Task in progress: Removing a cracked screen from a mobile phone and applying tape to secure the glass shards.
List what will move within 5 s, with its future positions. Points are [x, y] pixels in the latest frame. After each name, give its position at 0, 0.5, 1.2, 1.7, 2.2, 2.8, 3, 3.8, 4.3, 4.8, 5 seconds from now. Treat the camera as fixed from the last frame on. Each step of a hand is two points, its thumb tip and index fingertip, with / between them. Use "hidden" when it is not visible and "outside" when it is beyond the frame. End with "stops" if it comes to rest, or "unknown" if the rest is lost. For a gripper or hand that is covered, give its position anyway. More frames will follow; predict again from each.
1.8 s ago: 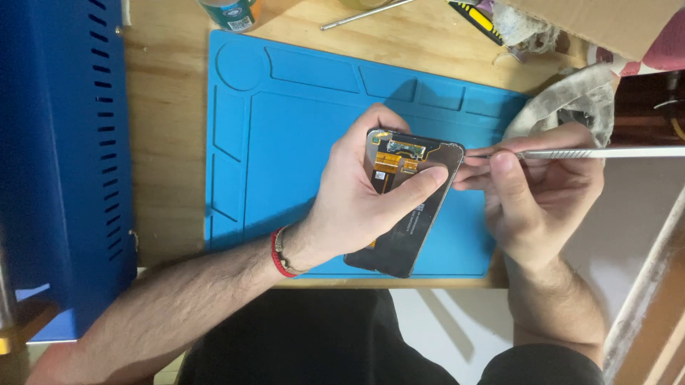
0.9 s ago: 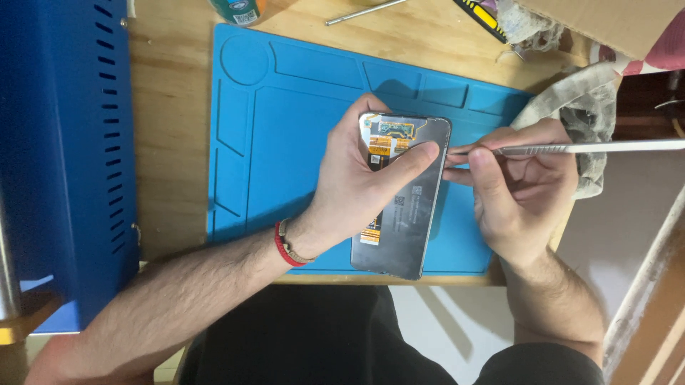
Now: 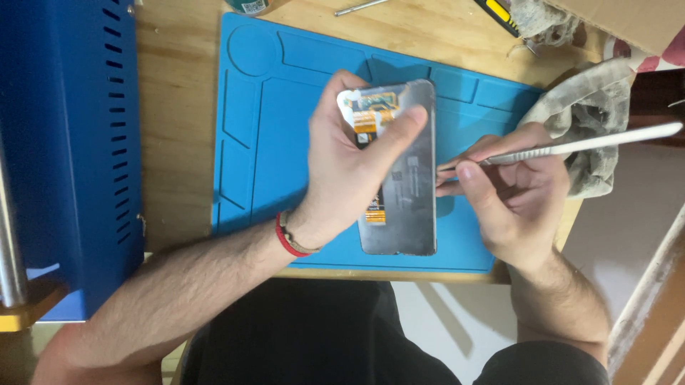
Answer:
cracked phone screen: [394, 169] [393, 169] [396, 179] [385, 153] [402, 176] [384, 122] [474, 140] [433, 201] [427, 219] [418, 223] [415, 224]
metal scalpel: [563, 149] [565, 151] [564, 152] [536, 158] [531, 165] [508, 182] [603, 142] [579, 136] [614, 138] [590, 139] [590, 134]
left hand: [418, 111]/[372, 114] [420, 116]/[371, 119] [426, 123]/[382, 121] [400, 90]/[347, 102] [439, 143]/[385, 129] [380, 88]/[330, 106] [377, 93]/[350, 105] [473, 192]/[442, 180] [474, 200]/[447, 210] [470, 196]/[429, 211] [470, 199]/[422, 211]
right hand: [463, 167]/[477, 157] [466, 164]/[479, 156] [467, 162]/[484, 152] [439, 184]/[452, 182] [489, 155]/[464, 133] [448, 170]/[452, 161] [559, 127]/[563, 110] [546, 116]/[545, 71] [534, 150]/[536, 143] [507, 160]/[518, 148] [507, 159]/[519, 144]

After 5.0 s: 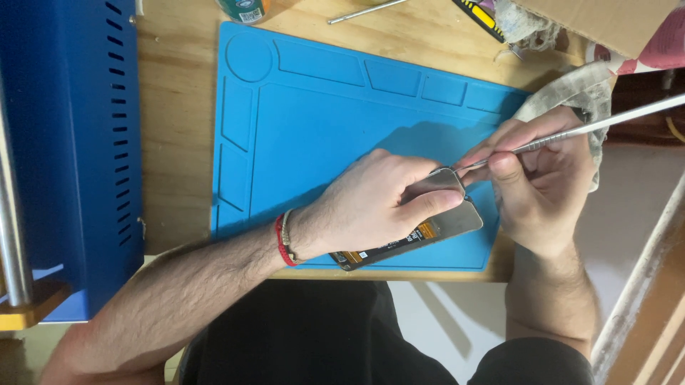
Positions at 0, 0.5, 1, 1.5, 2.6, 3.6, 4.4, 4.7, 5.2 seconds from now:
metal scalpel: [573, 132] [554, 110] [547, 113] [549, 113] [572, 118] [551, 114] [558, 117] stops
left hand: [462, 196]/[417, 209] [449, 187]/[398, 197] [449, 187]/[390, 194] [450, 188]/[392, 197] [456, 194]/[398, 202] [452, 191]/[392, 196] [453, 189]/[396, 201] [456, 186]/[396, 198] [454, 184]/[392, 193]
right hand: [496, 157]/[507, 143] [489, 138]/[498, 130] [479, 138]/[487, 135] [480, 146]/[492, 141] [496, 148]/[498, 143] [483, 149]/[491, 141] [488, 152]/[497, 143] [493, 157]/[499, 148] [488, 147]/[496, 139]

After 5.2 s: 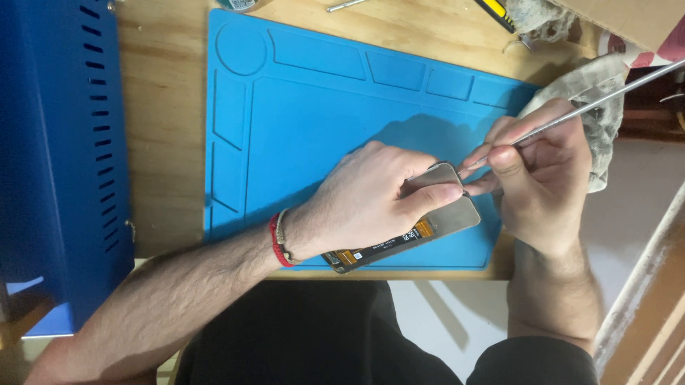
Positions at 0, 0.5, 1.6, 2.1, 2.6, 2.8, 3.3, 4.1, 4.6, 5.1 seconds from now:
cracked phone screen: [405, 220] [409, 219] [402, 235] [424, 220] [421, 214] [412, 216] [397, 212] [391, 211] stops
metal scalpel: [573, 114] [584, 103] [505, 175] [599, 129] [615, 146] [597, 139] [580, 135] [574, 128] [576, 121] [577, 128]
left hand: [460, 187]/[395, 196] [464, 187]/[403, 199] [460, 218]/[406, 221] [474, 195]/[464, 199] [473, 202]/[470, 198] [472, 197]/[447, 214] [464, 195]/[433, 207] [456, 190]/[421, 199] [458, 191]/[423, 202] [458, 200]/[422, 206]
right hand: [498, 149]/[506, 139] [513, 144]/[516, 132] [465, 190]/[458, 189] [575, 138]/[541, 112] [577, 146]/[541, 125] [522, 166]/[525, 154] [491, 168]/[512, 156] [481, 163]/[508, 148] [487, 169]/[511, 152] [486, 184]/[509, 173]

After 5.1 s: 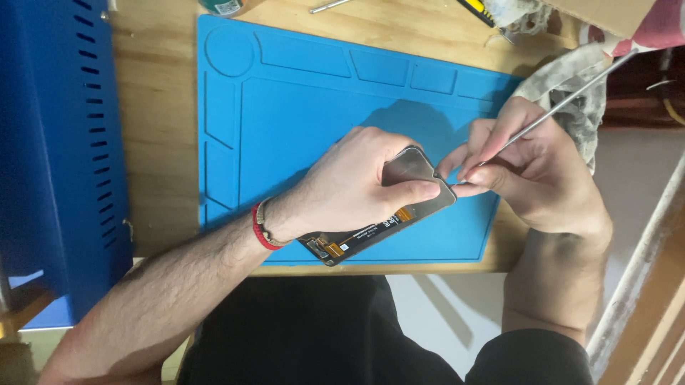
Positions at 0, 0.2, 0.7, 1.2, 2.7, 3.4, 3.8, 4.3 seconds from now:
metal scalpel: [550, 113] [561, 104] [545, 111] [545, 106] [541, 106] [546, 105] [543, 107] [553, 106]
left hand: [441, 189]/[408, 196] [440, 185]/[411, 196] [436, 184]/[409, 191] [436, 179]/[402, 188] [433, 173]/[401, 185] [436, 172]/[397, 184] [434, 176]/[408, 187] [435, 171]/[406, 182]
right hand: [468, 172]/[489, 160] [487, 162]/[498, 149] [464, 159]/[483, 143] [461, 156]/[480, 138] [459, 145]/[478, 131] [467, 150]/[474, 142] [462, 149]/[468, 140] [469, 155]/[473, 149]

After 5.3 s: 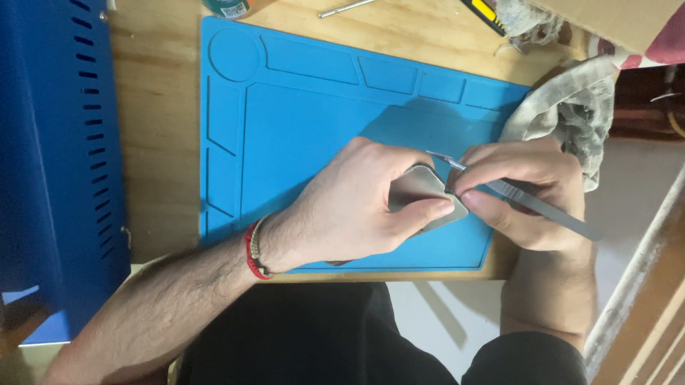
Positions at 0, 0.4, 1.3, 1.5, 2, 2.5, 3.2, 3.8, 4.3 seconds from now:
cracked phone screen: [393, 214] [370, 213] [380, 184] [379, 172] [327, 182] [378, 236] [364, 222] stops
metal scalpel: [512, 192] [484, 198] [552, 142] [476, 125] [462, 127] stops
left hand: [454, 201]/[415, 216] [424, 195]/[391, 203] [426, 129]/[403, 148] [386, 87]/[385, 126] [243, 51]/[355, 121] [140, 218]/[246, 152] [279, 287]/[279, 261] [307, 302]/[273, 235] [299, 301]/[268, 250]
right hand: [461, 191]/[454, 191] [432, 191]/[434, 188] [523, 98]/[499, 136] [471, 110]/[456, 112] [438, 183]/[410, 155] [405, 283]/[415, 223] [414, 261]/[447, 222] [548, 189]/[606, 162] [463, 122]/[440, 75]

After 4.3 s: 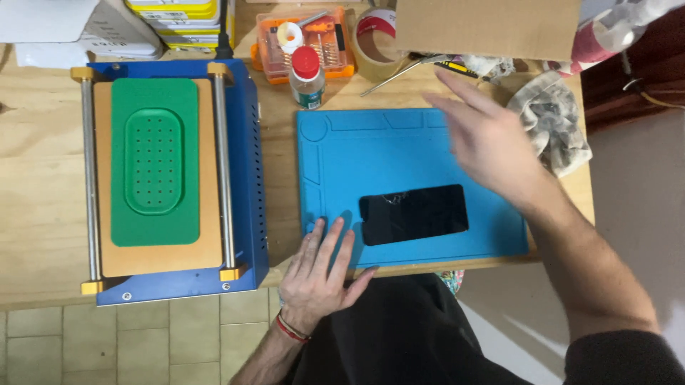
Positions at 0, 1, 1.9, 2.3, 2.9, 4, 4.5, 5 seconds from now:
roll of tan packing tape: [378, 45] [424, 227] [434, 213] [437, 219] [416, 216] [419, 217] [404, 247] [391, 234]
left hand: [378, 270]/[352, 230] [431, 265]/[403, 189] [405, 233]/[400, 221] [390, 232]/[397, 235] [394, 237]/[396, 233] [406, 236]/[403, 233] [410, 270]/[409, 228] [415, 254]/[402, 216]
right hand: [452, 118]/[429, 97] [433, 264]/[434, 258] [424, 236]/[426, 245] [432, 241]/[427, 254] [406, 242]/[410, 246] [419, 248]/[422, 255] [431, 283]/[424, 284] [409, 260]/[392, 245]

